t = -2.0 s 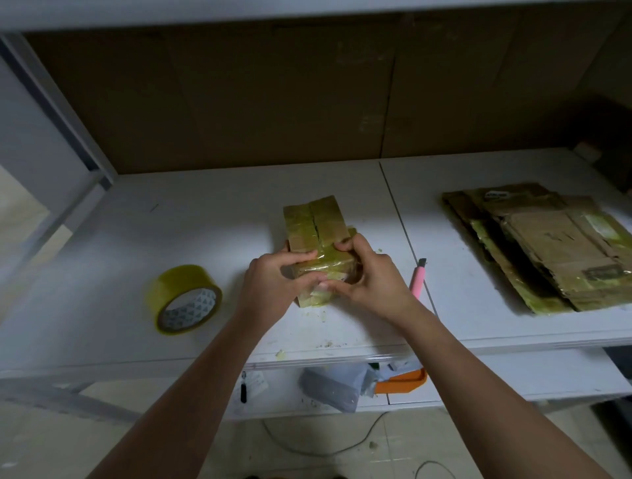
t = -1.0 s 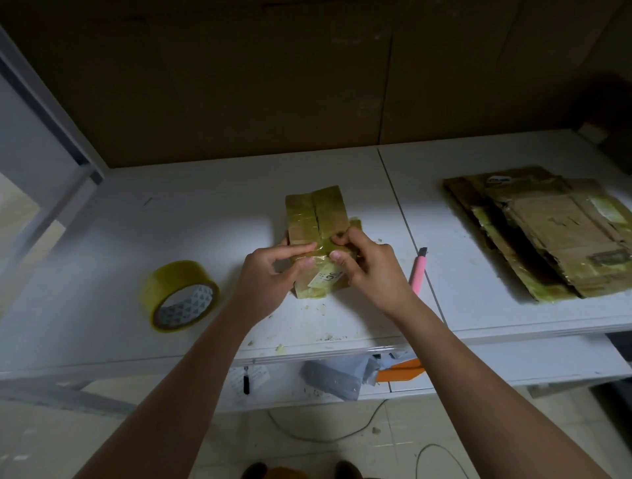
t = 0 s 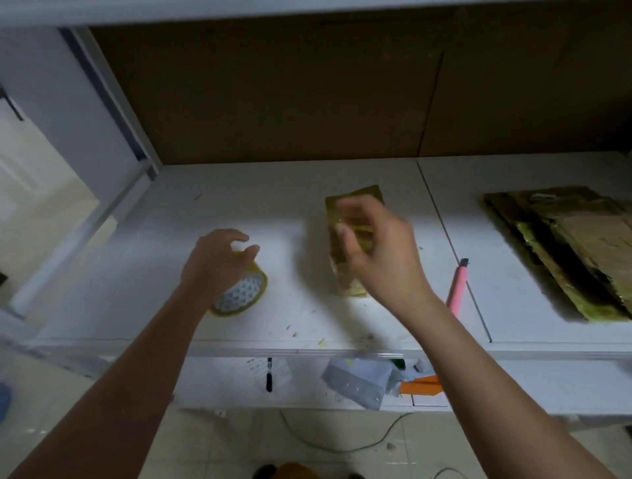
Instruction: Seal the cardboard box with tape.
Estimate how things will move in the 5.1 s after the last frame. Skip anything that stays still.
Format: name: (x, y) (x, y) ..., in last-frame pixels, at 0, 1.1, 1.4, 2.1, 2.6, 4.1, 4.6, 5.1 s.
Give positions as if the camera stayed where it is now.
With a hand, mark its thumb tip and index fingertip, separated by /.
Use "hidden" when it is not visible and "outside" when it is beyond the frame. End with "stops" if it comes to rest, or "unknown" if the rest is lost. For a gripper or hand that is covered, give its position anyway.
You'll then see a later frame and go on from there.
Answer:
small taped cardboard box: (352, 235) (352, 235) (352, 235) (352, 235) (352, 235) (371, 232) (364, 232) (360, 236)
yellow tape roll: (238, 288) (205, 292) (210, 256) (294, 281) (294, 283) (319, 284) (289, 294) (289, 297)
left hand: (255, 243)/(247, 240) (216, 272)/(217, 266) (208, 246)/(215, 224) (327, 249)/(316, 246) (330, 250)/(319, 259) (328, 253)/(332, 254) (322, 263)/(312, 269) (316, 258)/(313, 269)
right hand: (341, 227)/(338, 203) (285, 274)/(276, 270) (290, 229)/(280, 231) (410, 239)/(400, 243) (408, 236)/(403, 240) (361, 251)/(358, 239) (366, 250)/(355, 240) (447, 303)/(444, 280)

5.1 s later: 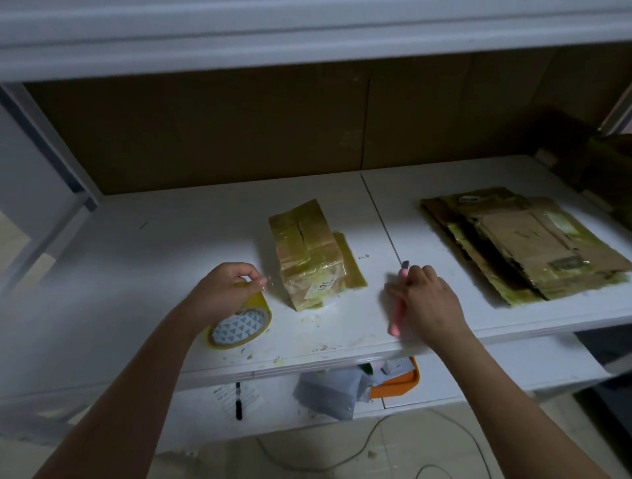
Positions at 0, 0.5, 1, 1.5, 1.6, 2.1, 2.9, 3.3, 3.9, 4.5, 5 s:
yellow tape roll: (238, 320) (238, 320) (233, 320) (221, 317) (224, 317) (231, 320) (192, 348) (176, 332) (157, 328) (171, 309) (171, 309)
pink utility knife: (399, 300) (352, 267) (317, 283) (321, 297) (321, 289) (394, 290) (383, 282) stops
left hand: (266, 276)/(264, 288) (256, 283)/(264, 288) (250, 282)/(255, 287) (228, 276)/(234, 283) (230, 276)/(237, 285) (252, 279)/(254, 288) (214, 306)/(222, 319) (164, 320)/(168, 318) (187, 282)/(173, 288) (268, 271)/(280, 290) (282, 278)/(284, 275)
right hand: (395, 305)/(391, 283) (333, 241)/(333, 239) (292, 279)/(288, 274) (297, 295)/(301, 303) (295, 291)/(304, 298) (400, 298)/(395, 269) (215, 317)/(223, 327) (205, 305)/(216, 314) (218, 304)/(228, 284) (324, 254)/(313, 239) (331, 278)/(329, 250)

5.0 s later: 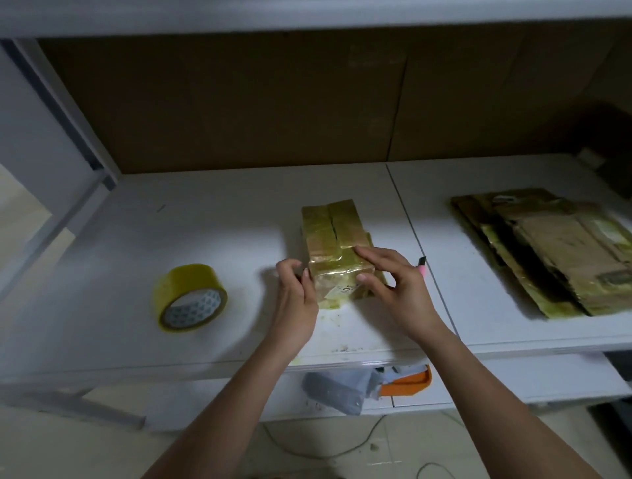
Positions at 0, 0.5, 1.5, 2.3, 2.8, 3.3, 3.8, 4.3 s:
small taped cardboard box: (336, 252) (337, 248) (334, 252) (315, 265) (308, 259) (328, 266) (332, 267) (333, 264)
left hand: (303, 273)/(305, 270) (345, 275)/(340, 260) (323, 285)/(329, 260) (295, 243)/(272, 208) (293, 242)/(274, 222) (322, 286)/(320, 245) (322, 285)/(319, 250) (228, 269)/(218, 251)
right hand: (357, 277)/(356, 247) (338, 275)/(352, 257) (358, 279)/(352, 251) (375, 259)/(352, 232) (365, 263)/(362, 253) (344, 285)/(340, 251) (354, 278)/(343, 251) (328, 259)/(316, 217)

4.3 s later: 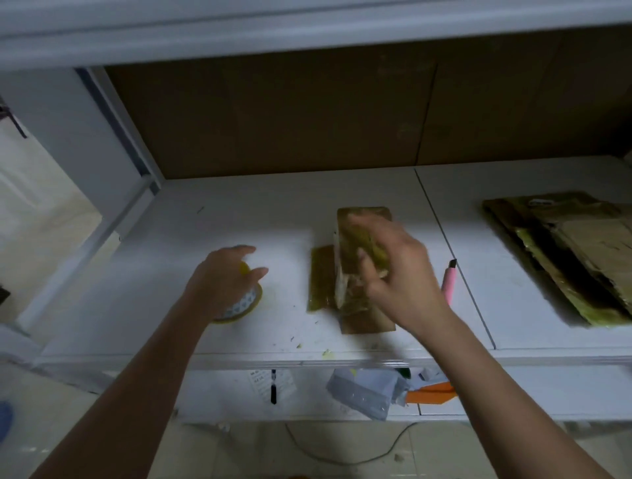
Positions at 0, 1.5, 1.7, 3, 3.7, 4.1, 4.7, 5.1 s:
small taped cardboard box: (359, 262) (359, 262) (359, 262) (359, 262) (376, 247) stops
yellow tape roll: (237, 296) (237, 256) (263, 264) (312, 294) (335, 300) (329, 302) (307, 310) (307, 313)
pink utility knife: (448, 282) (448, 282) (448, 282) (448, 282) (448, 282) (448, 282) (448, 282) (428, 311)
left hand: (263, 266)/(254, 249) (247, 263)/(248, 229) (292, 276)/(296, 245) (332, 267)/(337, 271) (359, 264)/(358, 266) (337, 266)/(339, 265) (339, 273)/(331, 284) (336, 273)/(330, 283)
right hand: (361, 256)/(350, 216) (331, 231)/(322, 234) (386, 235)/(380, 234) (402, 277)/(406, 271) (360, 278)/(369, 237) (363, 270)/(368, 237) (422, 253)/(411, 231) (444, 293)/(437, 280)

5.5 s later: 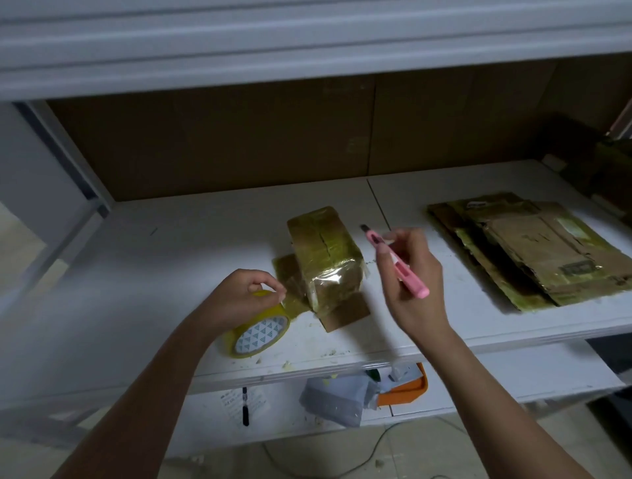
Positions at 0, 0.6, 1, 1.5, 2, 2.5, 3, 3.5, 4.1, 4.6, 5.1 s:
yellow tape roll: (258, 327) (253, 326) (251, 322) (254, 324) (257, 327) (244, 326) (159, 323) (176, 324) (185, 317) stops
pink utility knife: (396, 263) (331, 288) (331, 302) (399, 270) (393, 302) stops
left hand: (285, 291)/(287, 291) (273, 293)/(276, 294) (266, 283)/(267, 289) (268, 281)/(270, 289) (263, 277)/(270, 292) (246, 296)/(249, 268) (187, 301)/(170, 314) (214, 298)/(199, 298) (285, 269)/(290, 277) (294, 280)/(304, 290) (294, 306)/(322, 257)
right hand: (381, 244)/(384, 244) (309, 285)/(312, 283) (310, 301)/(317, 304) (384, 258)/(381, 248) (340, 312)/(334, 316) (274, 301)/(274, 311) (237, 294)/(246, 311) (242, 312)/(250, 289) (355, 246)/(346, 236) (349, 271)/(341, 258) (336, 290)/(341, 257)

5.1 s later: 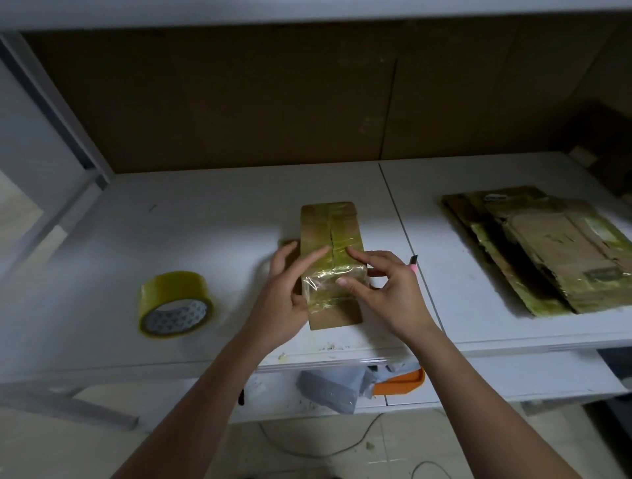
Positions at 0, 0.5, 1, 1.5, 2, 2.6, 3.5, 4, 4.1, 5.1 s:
small taped cardboard box: (332, 259) (331, 258) (330, 258) (330, 258) (330, 259) (329, 258) (329, 259) (332, 255) (332, 256) (326, 228)
left hand: (294, 295)/(326, 247) (322, 278)/(330, 253) (286, 282)/(325, 260) (319, 283)/(323, 257) (321, 278)/(326, 254) (314, 269)/(323, 249) (311, 275)/(320, 257) (304, 228)/(310, 230) (306, 232)/(319, 226) (303, 253)/(307, 239)
right hand: (339, 283)/(346, 247) (339, 273)/(346, 253) (386, 285)/(346, 254) (351, 280)/(345, 251) (351, 278)/(348, 253) (335, 264)/(344, 255) (352, 260)/(343, 252) (363, 213)/(364, 214) (359, 209)/(364, 209) (353, 255)/(351, 227)

